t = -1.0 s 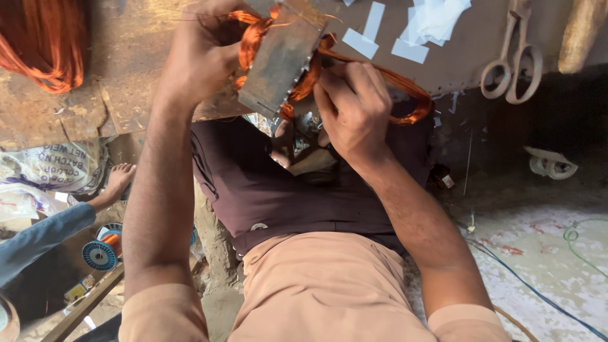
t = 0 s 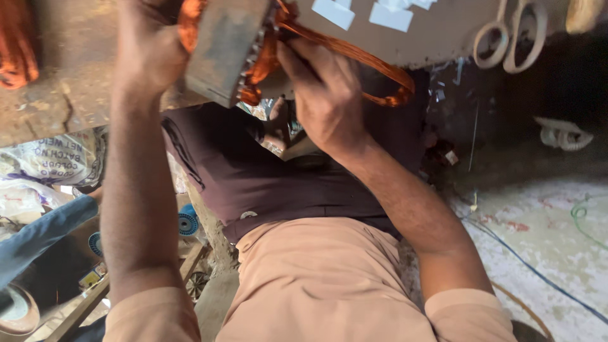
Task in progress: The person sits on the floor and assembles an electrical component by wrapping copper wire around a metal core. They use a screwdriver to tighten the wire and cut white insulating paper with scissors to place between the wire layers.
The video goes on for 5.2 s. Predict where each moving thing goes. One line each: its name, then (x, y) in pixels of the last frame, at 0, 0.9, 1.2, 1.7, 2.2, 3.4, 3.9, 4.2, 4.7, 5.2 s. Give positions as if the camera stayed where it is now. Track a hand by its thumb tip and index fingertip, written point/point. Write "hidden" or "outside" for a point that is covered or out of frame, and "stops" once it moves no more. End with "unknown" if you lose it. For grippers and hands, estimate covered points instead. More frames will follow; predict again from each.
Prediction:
metal stator core with copper windings: (226, 46) (236, 37) (248, 38) (261, 43) (262, 48) (259, 55) (254, 53) (259, 48) (255, 50) (261, 41)
left hand: (223, 17)/outside outside outside (212, 35)/(231, 18) (214, 62)/(240, 41) (223, 60)/(240, 41) (245, 53)/(247, 28) (244, 51)/(247, 22) (208, 36)/(208, 11) (178, 150)/(179, 126)
right hand: (290, 64)/(283, 50) (253, 119)/(262, 87) (257, 77)/(260, 65) (303, 83)/(320, 62) (304, 85)/(307, 75) (301, 78)/(302, 74) (299, 96)/(293, 82) (320, 98)/(312, 88) (407, 39)/(417, 12) (399, 42)/(397, 20)

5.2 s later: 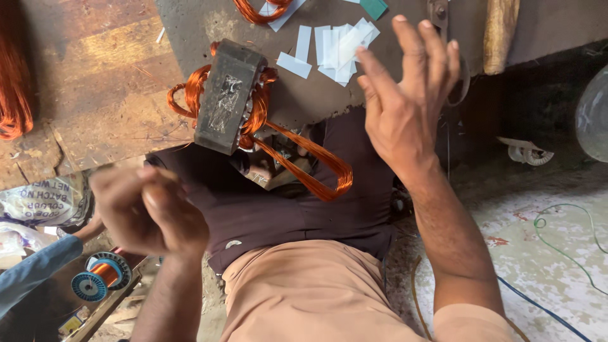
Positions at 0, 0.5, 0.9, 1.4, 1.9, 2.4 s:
white insulating paper strip: hidden hidden (375, 84) (337, 169) (318, 199) hidden
left hand: (154, 193)/(156, 169) (375, 298)/(370, 285) (394, 292)/(427, 265) (322, 173)/(327, 155) (309, 204)/(306, 193) (103, 117)/(103, 117)
right hand: (363, 83)/(359, 64) (371, 76)/(368, 59) (361, 113)/(381, 85) (340, 177)/(346, 159) (322, 201)/(325, 193) (280, 126)/(281, 118)

